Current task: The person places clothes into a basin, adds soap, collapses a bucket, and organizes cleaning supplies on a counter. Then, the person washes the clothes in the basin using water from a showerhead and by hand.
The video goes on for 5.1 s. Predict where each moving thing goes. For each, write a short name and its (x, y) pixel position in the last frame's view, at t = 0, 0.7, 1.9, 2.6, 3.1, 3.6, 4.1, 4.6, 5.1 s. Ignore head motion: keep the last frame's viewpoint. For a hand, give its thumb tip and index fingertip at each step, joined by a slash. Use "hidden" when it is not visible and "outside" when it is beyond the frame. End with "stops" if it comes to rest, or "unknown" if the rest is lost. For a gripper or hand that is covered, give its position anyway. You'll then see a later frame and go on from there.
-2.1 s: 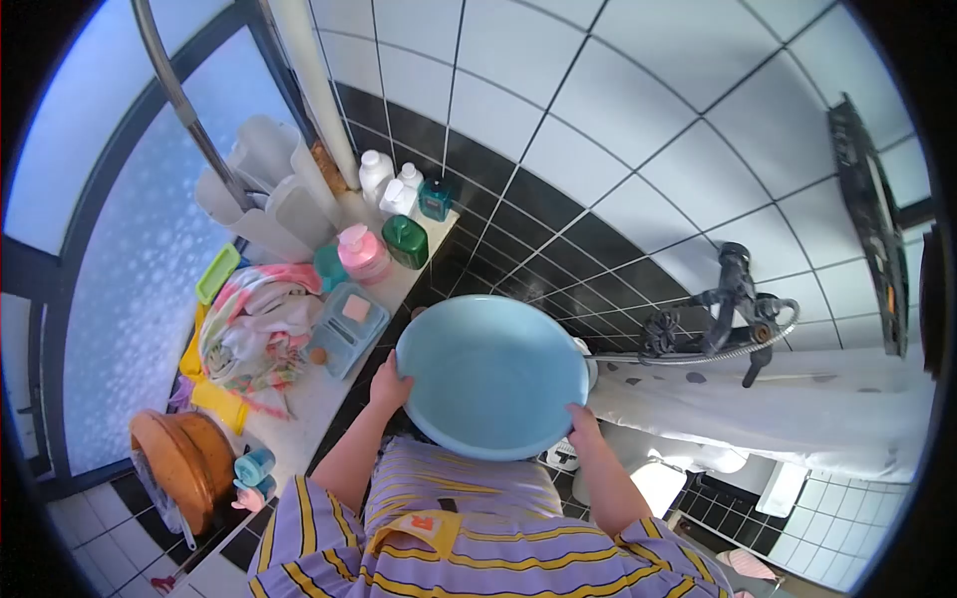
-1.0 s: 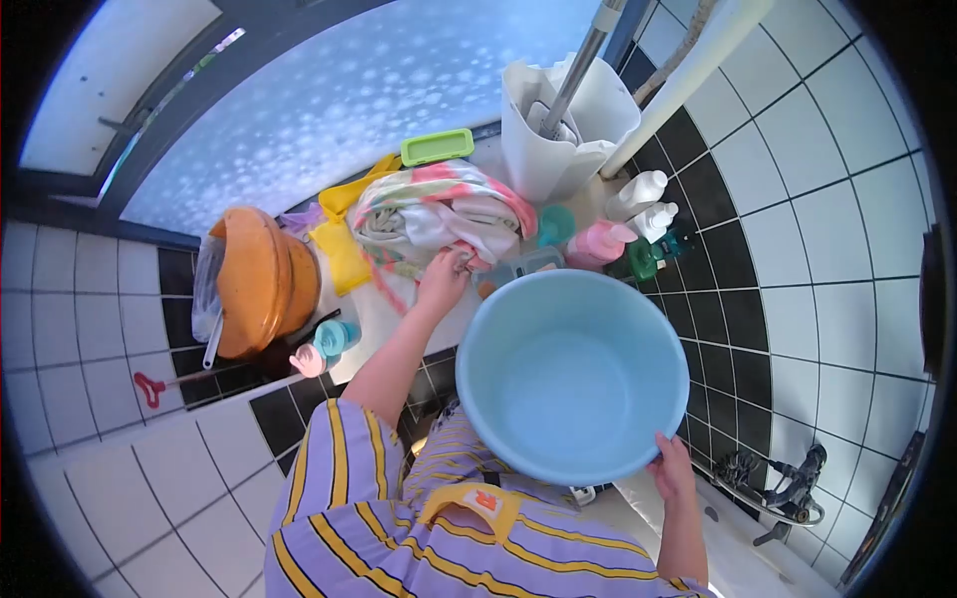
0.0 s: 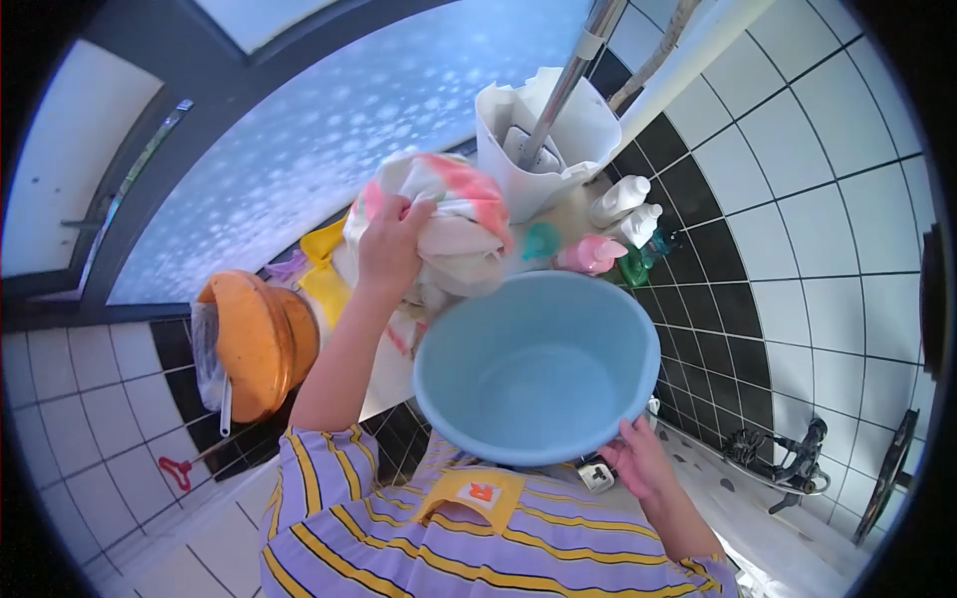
light blue plastic basin: (535, 368) (525, 432) (518, 375) (535, 380) (605, 419) (590, 407) (572, 379) stops
bundle of pink, white and green clothes: (434, 236) (647, 338) (500, 343) (562, 362) stops
left hand: (414, 234)/(431, 208) (656, 565)/(779, 582) (437, 345)/(436, 341) (430, 383)/(402, 361) (519, 405)/(509, 387) (530, 386)/(524, 373) (519, 367)/(515, 357) (513, 362)/(507, 350) (550, 340)/(547, 330)
right hand: (624, 419)/(617, 407) (612, 416)/(605, 402) (596, 412)/(594, 402) (612, 427)/(613, 414) (642, 478)/(644, 469) (601, 456)/(603, 455) (583, 425)/(586, 426) (581, 417)/(586, 423) (580, 418)/(588, 421)

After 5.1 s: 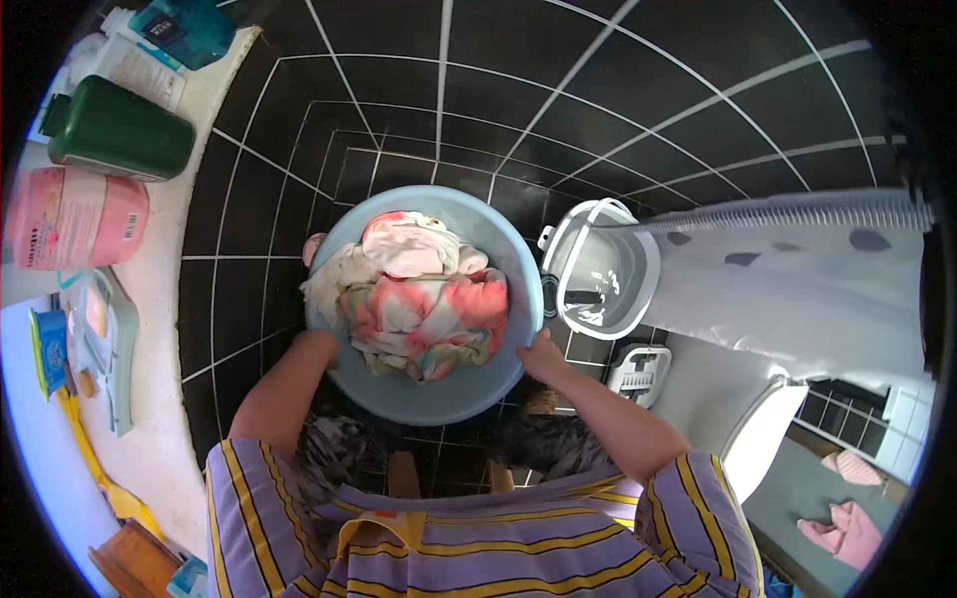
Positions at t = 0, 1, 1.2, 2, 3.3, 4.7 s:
light blue plastic basin: (425, 305) (417, 303) (422, 303) (438, 257) stops
black handheld showerhead with metal hose: (571, 296) (562, 292) (568, 289) (574, 277) (564, 253) (541, 262)
white and grey collapsible bucket: (601, 269) (601, 269) (601, 269) (601, 269) (632, 278) (656, 305)
left hand: (355, 295)/(345, 282) (513, 399)/(524, 343) (521, 394)/(538, 339) (557, 338)/(558, 307) (596, 318)/(591, 288) (514, 354)/(520, 317)
right hand: (516, 348)/(539, 336) (565, 304)/(560, 285) (577, 300)/(568, 283) (591, 296)/(589, 275) (586, 273)/(584, 267) (527, 281)/(505, 264)

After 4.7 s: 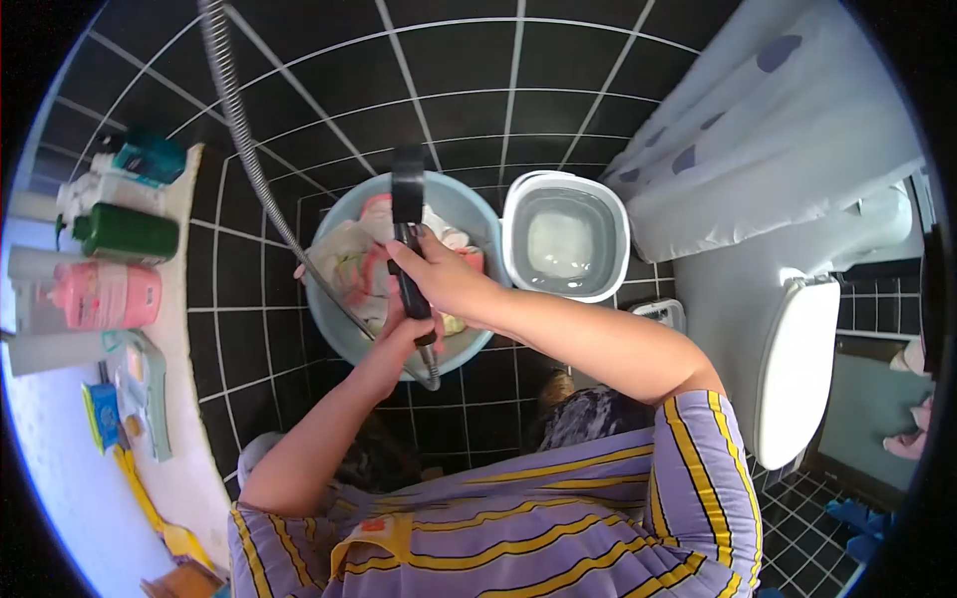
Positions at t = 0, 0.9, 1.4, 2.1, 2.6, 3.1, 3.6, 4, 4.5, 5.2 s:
bundle of pink, white and green clothes: (374, 266) (374, 266) (374, 266) (374, 266) (374, 266) (374, 266) (374, 266) (374, 266) (393, 278) (405, 271)
black handheld showerhead with metal hose: (408, 232) (431, 277) (429, 278) (427, 284) (445, 285) (435, 292) (392, 286) (429, 260) (418, 259) (452, 232)
white and grey collapsible bucket: (565, 236) (567, 236) (572, 249) (580, 267) (618, 258) (648, 251) stops
left hand: (425, 320)/(432, 289) (413, 337)/(407, 313) (410, 338)/(405, 317) (405, 345)/(400, 328) (420, 349)/(414, 324) (416, 355)/(411, 333) (442, 376)/(419, 334) (427, 401)/(437, 359) (337, 305)/(338, 299) (390, 295)/(350, 257)
right hand: (387, 248)/(390, 246) (567, 300)/(550, 287) (586, 291)/(568, 281) (592, 326)/(580, 321) (623, 310)/(616, 304) (655, 319)/(655, 278) (389, 353)/(412, 304) (432, 305)/(446, 273) (440, 272)/(425, 277) (477, 241)/(453, 250)

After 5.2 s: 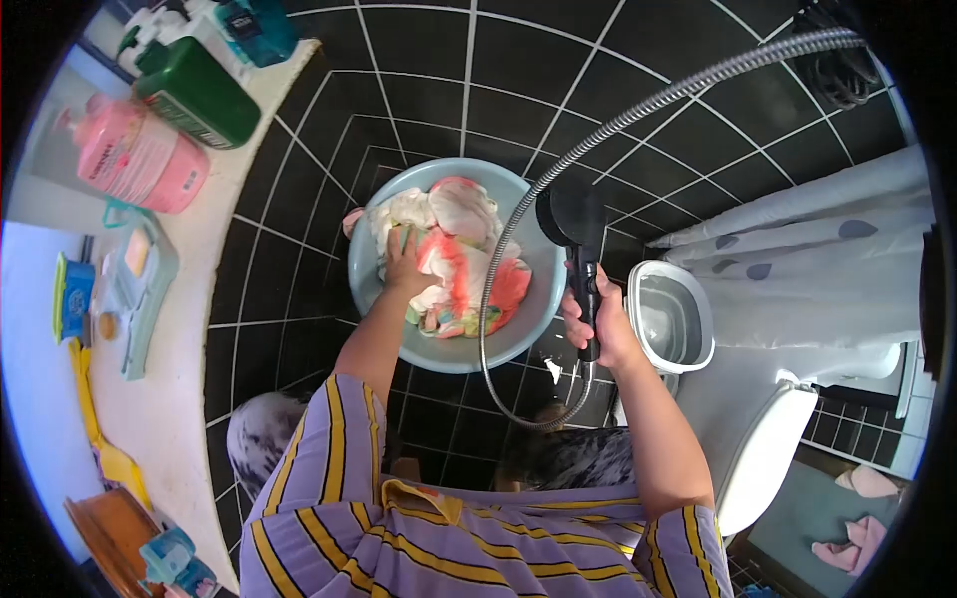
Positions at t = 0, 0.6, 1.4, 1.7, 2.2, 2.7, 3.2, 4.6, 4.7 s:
light blue plastic basin: (456, 266) (526, 287) (543, 297) (543, 303) (527, 300) (529, 293) (533, 294) (526, 287) (527, 288)
bundle of pink, white and green clothes: (452, 259) (513, 282) stops
black handheld showerhead with metal hose: (577, 251) (573, 256) (592, 270) (619, 268) (534, 333) (530, 311) (558, 297) (484, 289) (484, 287)
left hand: (437, 279)/(412, 226) (483, 310)/(487, 272) (505, 344)/(501, 311) (504, 346)/(504, 315) (447, 312)/(449, 290) (456, 315)/(458, 294) (454, 318)/(457, 300) (454, 362)/(463, 355) (455, 362)/(463, 356)
right hand: (600, 269)/(568, 267) (588, 280)/(572, 283) (601, 282)/(586, 293) (627, 300)/(618, 292) (570, 366)/(563, 334) (550, 337)/(549, 324) (576, 314)/(565, 322) (489, 302)/(497, 286) (490, 300)/(501, 287)

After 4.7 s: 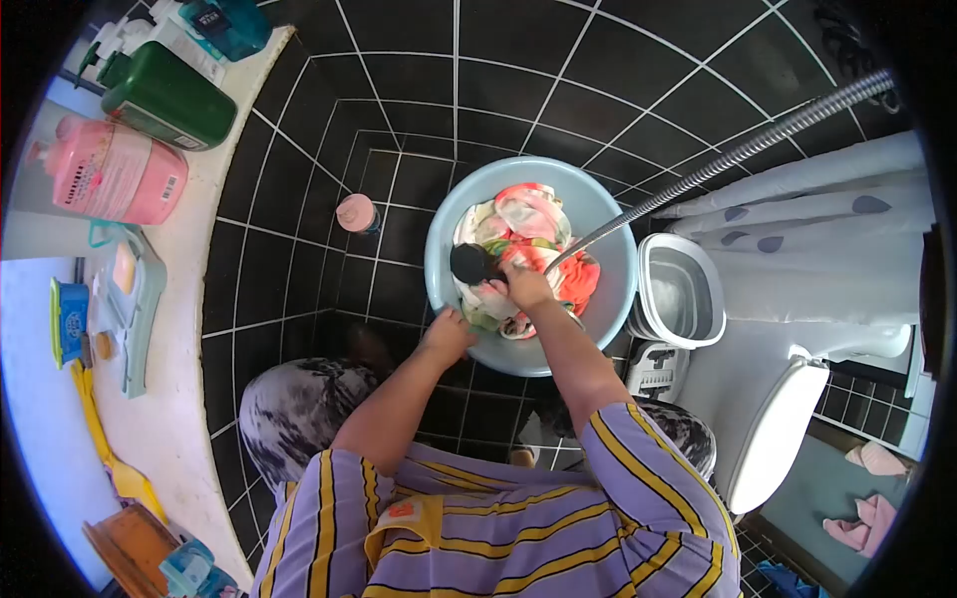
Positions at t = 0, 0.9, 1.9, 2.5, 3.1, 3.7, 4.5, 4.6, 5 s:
blue soap bottle with pink pump top: (359, 214) (357, 214) (488, 291) (546, 265) (538, 249) (594, 284) (586, 272) (584, 271) (562, 251)
left hand: (461, 348)/(468, 341) (361, 218)/(342, 208) (491, 300)/(502, 264) (565, 352)/(536, 234) (557, 318)/(514, 224) (616, 362)/(565, 280) (606, 315)/(594, 262) (605, 311)/(591, 259) (579, 305)/(574, 250)
right hand: (493, 282)/(504, 267) (478, 272)/(491, 240) (481, 367)/(514, 267) (552, 272)/(588, 219) (544, 266)/(617, 183) (590, 266)/(652, 188) (573, 228)/(622, 176) (569, 225)/(619, 173) (657, 193)/(649, 165)

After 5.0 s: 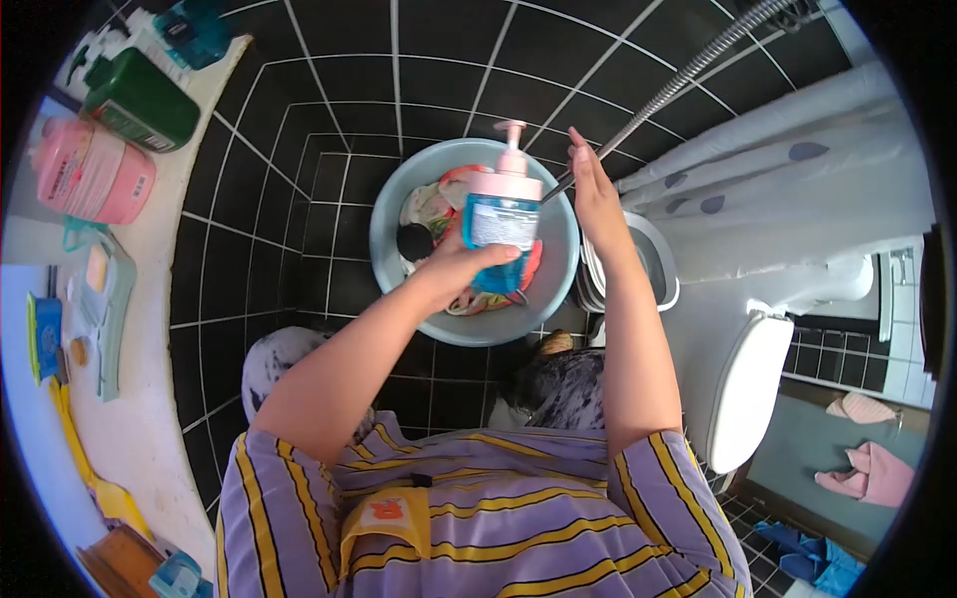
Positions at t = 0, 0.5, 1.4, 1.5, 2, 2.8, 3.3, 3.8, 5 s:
blue soap bottle with pink pump top: (501, 221) (579, 303) (588, 270) (585, 270) (573, 288) (571, 276) (581, 273) stops
left hand: (516, 260)/(509, 216) (600, 338)/(573, 284) (607, 299)/(585, 256) (602, 298)/(583, 258) (583, 326)/(569, 297) (585, 308)/(574, 286) (592, 306)/(580, 279) stops
right hand: (580, 153)/(574, 132) (602, 257)/(608, 223) (583, 231)/(608, 194) (581, 231)/(607, 194) (563, 255)/(595, 206) (569, 240)/(601, 206) (582, 236)/(615, 206) stops

